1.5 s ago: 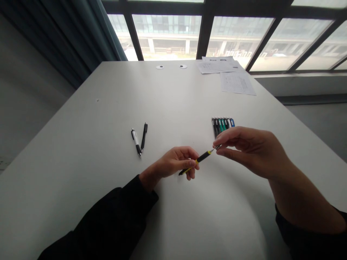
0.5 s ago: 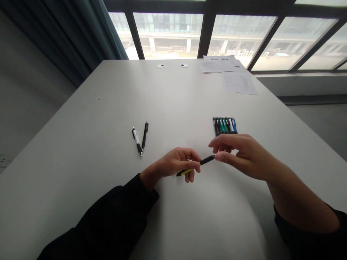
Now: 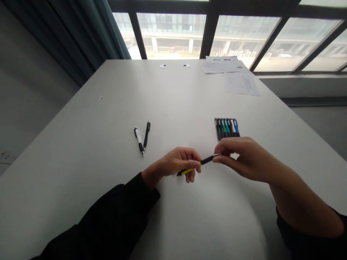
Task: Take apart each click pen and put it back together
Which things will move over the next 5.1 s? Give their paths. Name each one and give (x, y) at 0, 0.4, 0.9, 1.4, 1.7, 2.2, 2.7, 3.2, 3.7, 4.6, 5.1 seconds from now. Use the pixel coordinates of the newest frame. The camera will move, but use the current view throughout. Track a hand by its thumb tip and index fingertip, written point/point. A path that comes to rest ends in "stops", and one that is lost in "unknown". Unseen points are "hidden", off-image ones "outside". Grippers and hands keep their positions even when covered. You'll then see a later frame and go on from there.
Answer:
yellow and black click pen: (198, 164) (198, 163) (199, 151) hidden hidden (198, 137) (196, 140) (216, 127) stops
black click pen: (147, 134) (147, 134) (147, 134) (147, 134) (147, 134) (147, 134) (147, 134) (147, 134) (147, 134) (155, 132) (207, 150)
left hand: (201, 164)/(200, 164) (203, 167)/(199, 164) (195, 158)/(194, 156) (198, 170)/(200, 114) (200, 170)/(206, 126) (195, 147)/(187, 115) (194, 141)/(181, 127) (188, 140)/(183, 137) (189, 141)/(185, 141) (154, 137)/(153, 140) (191, 159)/(193, 157)
right hand: (212, 159)/(219, 160) (210, 159)/(219, 162) (201, 166)/(216, 174) (192, 190)/(207, 197) (191, 191)/(206, 198) (193, 172)/(199, 182) (197, 164)/(199, 169) (214, 142)/(216, 148) (215, 141)/(218, 148) (203, 147)/(208, 157) (233, 147)/(232, 141)

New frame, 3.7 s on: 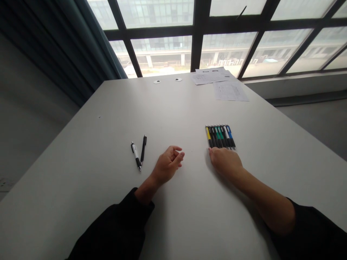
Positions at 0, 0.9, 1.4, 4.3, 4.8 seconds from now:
black click pen: (144, 149) (151, 146) (193, 165) (188, 159) (187, 161)
left hand: (184, 153)/(181, 152) (151, 151)/(150, 154) (181, 174)/(184, 172) (141, 152)/(145, 172) (139, 152)/(139, 187)
right hand: (211, 149)/(215, 157) (198, 157)/(205, 166) (219, 158)/(218, 152) unknown

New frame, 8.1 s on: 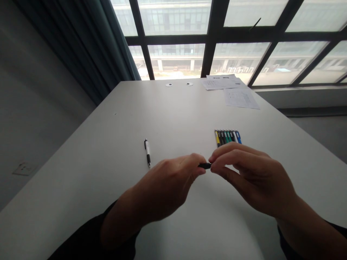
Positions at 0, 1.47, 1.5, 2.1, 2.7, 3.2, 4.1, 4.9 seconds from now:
black click pen: (200, 166) (190, 161) (190, 162) (191, 165) hidden hidden hidden hidden
thin black ink refill: hidden (203, 157) (203, 157) (203, 161) (213, 168) (212, 165) (211, 162) (210, 162)
silver pen tip cone: (212, 166) hidden hidden (215, 169) (216, 171) stops
small metal pen spring: hidden hidden hidden hidden (216, 168) (235, 156) hidden (230, 172)
left hand: (202, 170)/(207, 169) (195, 163)/(196, 169) (195, 163)/(196, 170) (195, 165)/(194, 172) (206, 174)/(208, 180) (205, 170)/(197, 181) stops
right hand: (216, 169)/(215, 173) (211, 169)/(214, 172) (212, 170)/(215, 174) (219, 174)/(214, 171) (217, 175)/(216, 167) (240, 154)/(240, 154) (229, 174)/(234, 177) (226, 171)/(237, 177)

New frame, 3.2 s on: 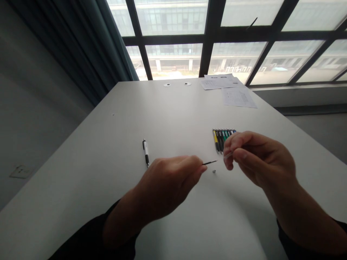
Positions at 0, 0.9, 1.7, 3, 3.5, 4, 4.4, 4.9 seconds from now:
black click pen: hidden hidden hidden (193, 182) (193, 184) (200, 185) stops
thin black ink refill: (208, 163) (206, 161) (206, 161) (208, 180) (210, 184) (209, 181) stops
small metal pen spring: (229, 154) hidden (227, 170) stops
left hand: (201, 169)/(193, 180) (199, 167)/(192, 176) (199, 167)/(192, 178) (198, 166)/(197, 164) (199, 169)/(196, 167) (197, 165)/(193, 163) (183, 187)/(168, 188) (181, 186)/(168, 185)
right hand: (234, 153)/(234, 152) (226, 172)/(231, 175) (224, 170)/(234, 175) (204, 169)/(203, 163) (204, 171)/(206, 173) (209, 162)/(214, 166) (233, 183)/(250, 191) (230, 183)/(247, 189)

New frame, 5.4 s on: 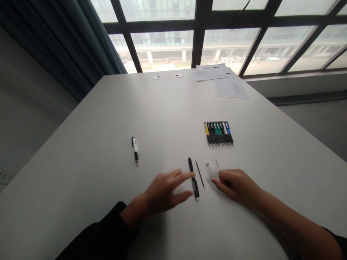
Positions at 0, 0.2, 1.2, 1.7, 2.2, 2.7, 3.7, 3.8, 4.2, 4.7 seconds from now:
black click pen: (194, 178) (191, 177) (178, 164) (183, 172) (186, 172) (186, 171) (185, 170) (187, 172) (192, 188) (192, 187)
thin black ink refill: (200, 175) (200, 174) (211, 191) (222, 158) (196, 167) (195, 166) hidden hidden hidden hidden
small metal pen spring: (217, 162) (217, 162) (217, 162) hidden hidden hidden hidden hidden (199, 169) (198, 170)
left hand: (189, 191)/(191, 179) (196, 196)/(194, 186) (178, 168)/(180, 166) (180, 174)/(181, 172) (181, 176)/(182, 175) (181, 175)/(181, 174) (181, 178)/(184, 175) (183, 181)/(185, 179) (190, 196)/(191, 194) (190, 196)/(192, 194)
right hand: (214, 181)/(226, 188) (207, 191)/(205, 189) (227, 206)/(228, 207) (203, 171)/(201, 173) (195, 174)/(193, 162) (199, 169)/(199, 171) (219, 165)/(224, 170) (218, 166)/(223, 169) (202, 161)/(205, 166) (198, 167)/(200, 171)

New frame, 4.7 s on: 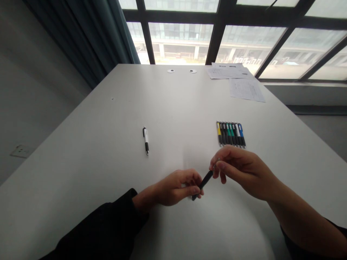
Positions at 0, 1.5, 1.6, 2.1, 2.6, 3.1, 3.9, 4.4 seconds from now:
black click pen: (203, 183) (202, 176) (203, 177) (202, 176) (201, 177) (202, 176) (200, 174) (185, 158)
left hand: (202, 191)/(203, 190) (200, 184)/(197, 181) (200, 184)/(198, 182) (200, 185)/(198, 182) (200, 185)/(197, 183) (200, 183)/(196, 182) (200, 181)/(196, 178) (185, 158)/(175, 149)
right hand: (217, 164)/(217, 168) (219, 163)/(218, 160) (224, 164)/(224, 157) (222, 168)/(220, 161) (220, 168)/(216, 164) (215, 169)/(217, 164) (215, 164)/(222, 169) (201, 166)/(212, 176)

